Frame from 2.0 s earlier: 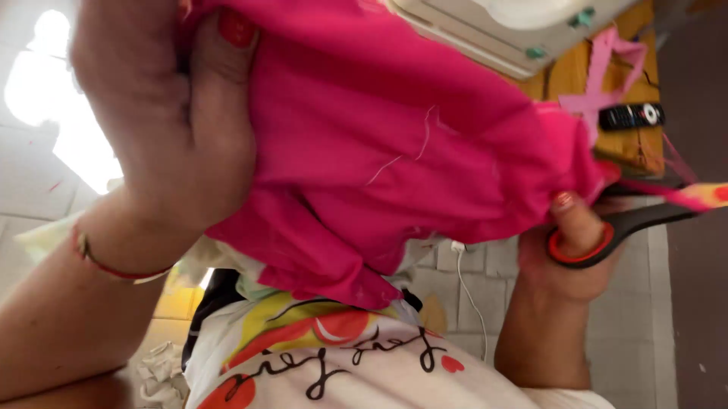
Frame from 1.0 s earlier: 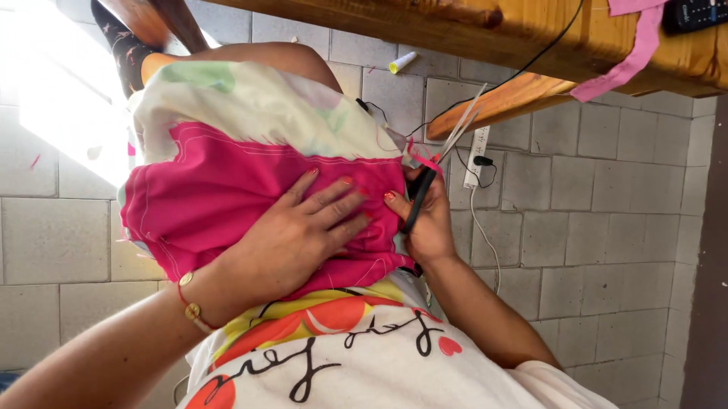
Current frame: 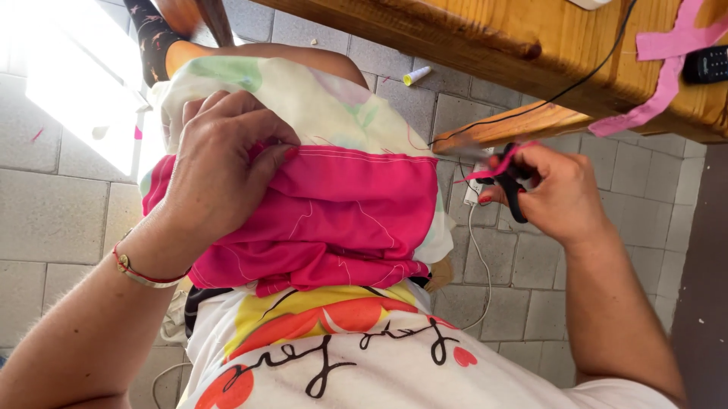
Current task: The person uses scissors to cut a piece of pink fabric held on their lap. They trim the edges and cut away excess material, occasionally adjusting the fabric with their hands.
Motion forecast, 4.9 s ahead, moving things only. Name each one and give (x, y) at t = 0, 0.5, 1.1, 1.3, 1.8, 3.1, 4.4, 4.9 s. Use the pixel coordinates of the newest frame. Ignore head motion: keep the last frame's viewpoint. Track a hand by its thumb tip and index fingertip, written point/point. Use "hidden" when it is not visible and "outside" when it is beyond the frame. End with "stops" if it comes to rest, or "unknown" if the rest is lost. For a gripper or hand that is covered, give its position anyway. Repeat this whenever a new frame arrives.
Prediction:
black and red scissors: (491, 161) (427, 143) (406, 145) (407, 145) (400, 147) (380, 144) (362, 143) (355, 68)
pink and floral fabric garment: (301, 176) (298, 176) (284, 173) (281, 173) (271, 177) (256, 180) (258, 175) (266, 178)
left hand: (283, 148)/(293, 147) (298, 165)/(284, 130) (277, 157)/(271, 142) (274, 157)/(267, 145) (255, 151)/(259, 159) (240, 151)/(249, 162) (250, 159)/(227, 146) (232, 246)/(169, 195)
right hand: (480, 199)/(500, 171) (457, 177)/(486, 146) (437, 173)/(470, 144) (452, 152)/(463, 146) (436, 181)/(464, 148) (414, 182)/(451, 142) (395, 174)/(419, 146) (350, 134)/(364, 100)

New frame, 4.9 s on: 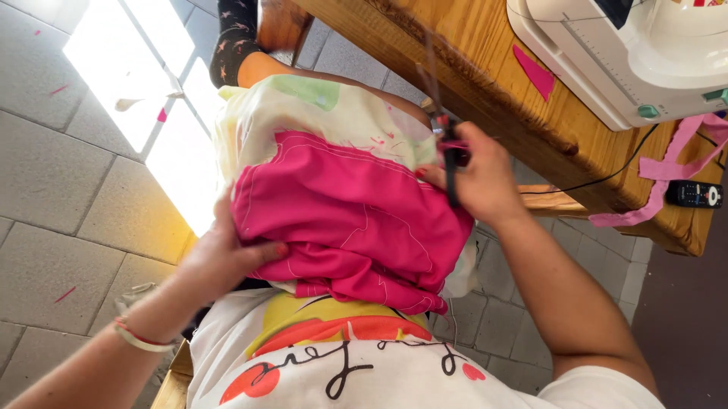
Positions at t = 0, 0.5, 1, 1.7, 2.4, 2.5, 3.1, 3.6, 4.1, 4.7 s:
black and red scissors: (441, 123) (682, 145) (487, 287) (521, 241) (482, 292) (473, 284) (456, 284) (444, 278) stops
pink and floral fabric garment: (341, 191) (407, 154) (369, 200) (381, 185) (403, 211) (405, 212) (400, 211) (407, 221) (395, 212) (406, 211)
left hand: (293, 243)/(238, 183) (285, 119)/(289, 78) (295, 175)/(334, 117) (408, 247)/(418, 242) (431, 162)/(419, 171) (434, 161)/(415, 172) (430, 169)/(403, 182) (431, 206)/(421, 203) (406, 195)/(418, 182) (423, 179)/(416, 186)
right hand: (421, 173)/(439, 149) (563, 163)/(591, 152) (453, 307)/(468, 308) (462, 251)/(485, 235) (534, 349)/(469, 357) (522, 339)/(461, 351) (502, 340)/(448, 348) (490, 337)/(436, 347) stops

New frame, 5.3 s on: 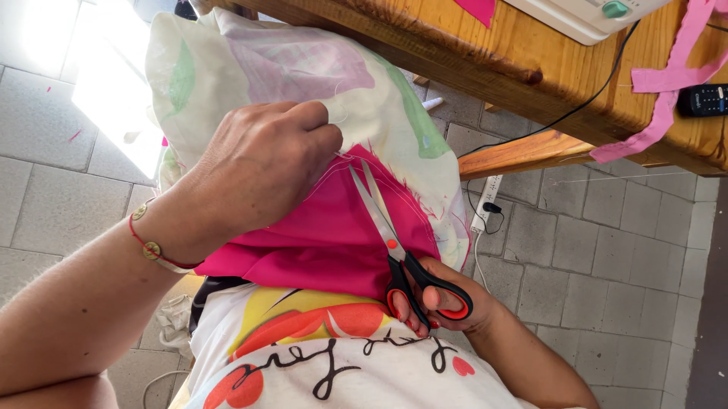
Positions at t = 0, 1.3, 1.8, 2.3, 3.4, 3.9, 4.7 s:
black and red scissors: (392, 244) (470, 213) (444, 190) (425, 184) (414, 175) (410, 165) (441, 61)
pink and floral fabric garment: (328, 180) (306, 170) (326, 178) (335, 180) (322, 168) (316, 167) (309, 176)
right hand: (434, 297)/(401, 317) (471, 288)/(436, 266) (448, 236)/(487, 221) (430, 228)/(473, 210) (422, 219)/(466, 198) (418, 208)/(466, 188) (389, 115)/(411, 94)

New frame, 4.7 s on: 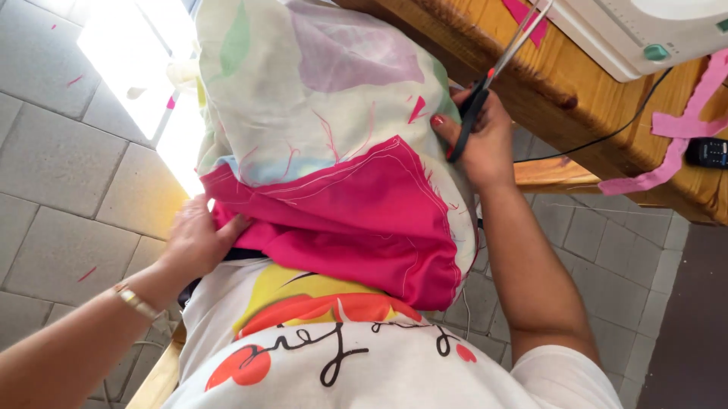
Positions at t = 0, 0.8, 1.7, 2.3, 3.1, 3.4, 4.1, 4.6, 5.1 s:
black and red scissors: (490, 76) (537, 234) (532, 195) (482, 221) (486, 225) (484, 222) (465, 202) (458, 191) (450, 182)
pink and floral fabric garment: (336, 165) (364, 147) (381, 156) (402, 170) (405, 184) (403, 177) (395, 165) (383, 163) (380, 162)
left hand: (254, 217)/(230, 200) (228, 50)/outside (378, 139)/(395, 98) (417, 145)/(416, 145) (421, 155)/(417, 148) (426, 142)/(417, 146) (412, 115)/(425, 122) (377, 140)/(384, 132) (370, 141)/(381, 127)
right hand: (430, 119)/(453, 103) (500, 229)/(516, 233) (489, 226)/(506, 187) (490, 259)/(512, 238) (493, 265)/(519, 248) (491, 262)/(516, 243) (482, 241)/(518, 236) (470, 230)/(508, 224) (470, 221)/(503, 218)

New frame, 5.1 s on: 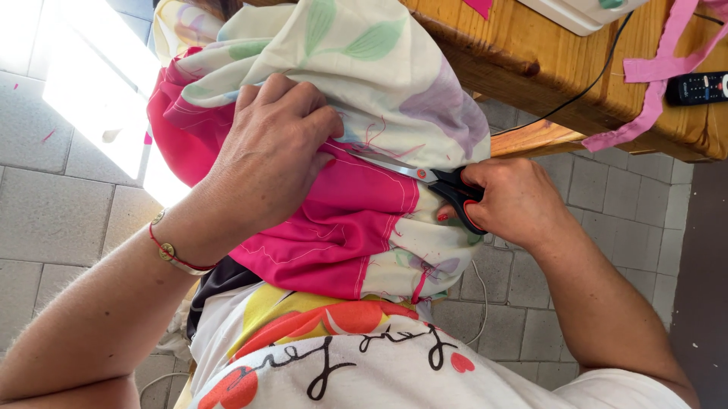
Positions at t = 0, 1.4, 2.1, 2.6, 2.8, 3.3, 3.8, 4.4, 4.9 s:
black and red scissors: (421, 174) (419, 174) (430, 174) (414, 170) (410, 167) (407, 166) (418, 168) (396, 159) (390, 157)
pink and floral fabric garment: (341, 170) (328, 165) (327, 165) (323, 165) (321, 164) (312, 163) (304, 162) (299, 162) (296, 162)
left hand: (323, 153)/(330, 139) (288, 120)/(290, 129) (288, 127)/(307, 147) (309, 135)/(309, 146) (309, 137)/(308, 146) (274, 129)/(279, 123) (274, 114)/(272, 125) stops
right hand: (447, 209)/(480, 200) (436, 223)/(481, 208) (452, 210)/(494, 201) (459, 196)/(479, 190) (450, 194)/(475, 188) (443, 196)/(471, 186) (440, 206)/(481, 194) (433, 189)/(462, 181) (422, 193)/(457, 179)

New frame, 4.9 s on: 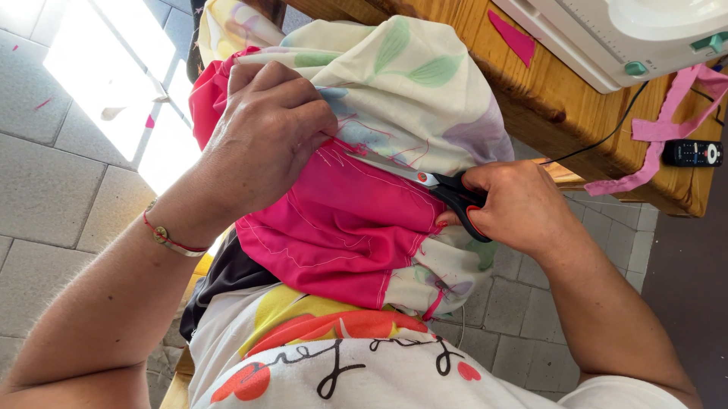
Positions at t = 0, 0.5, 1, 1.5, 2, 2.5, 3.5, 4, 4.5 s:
black and red scissors: (422, 177) (416, 170) (410, 165) (406, 162) (396, 168) (391, 169) (383, 159) (377, 156) (375, 156)
pink and floral fabric garment: (355, 173) (350, 172) (346, 170) (342, 170) (335, 176) (334, 179) (328, 183) stops
left hand: (339, 124)/(333, 136) (313, 129)/(320, 121) (277, 111)/(288, 69) (269, 82)/(271, 106) (262, 103)/(273, 135) (258, 109)/(280, 135) (256, 121)/(278, 141) (257, 117)/(274, 141) (259, 114)/(278, 135)
right hand: (449, 215)/(483, 206) (452, 203)/(479, 200) (432, 205)/(477, 196) (437, 201)/(480, 193) (419, 202)/(469, 194) (431, 199)/(465, 191) (407, 199)/(439, 184) (408, 192)/(439, 177) (430, 181)/(435, 178)

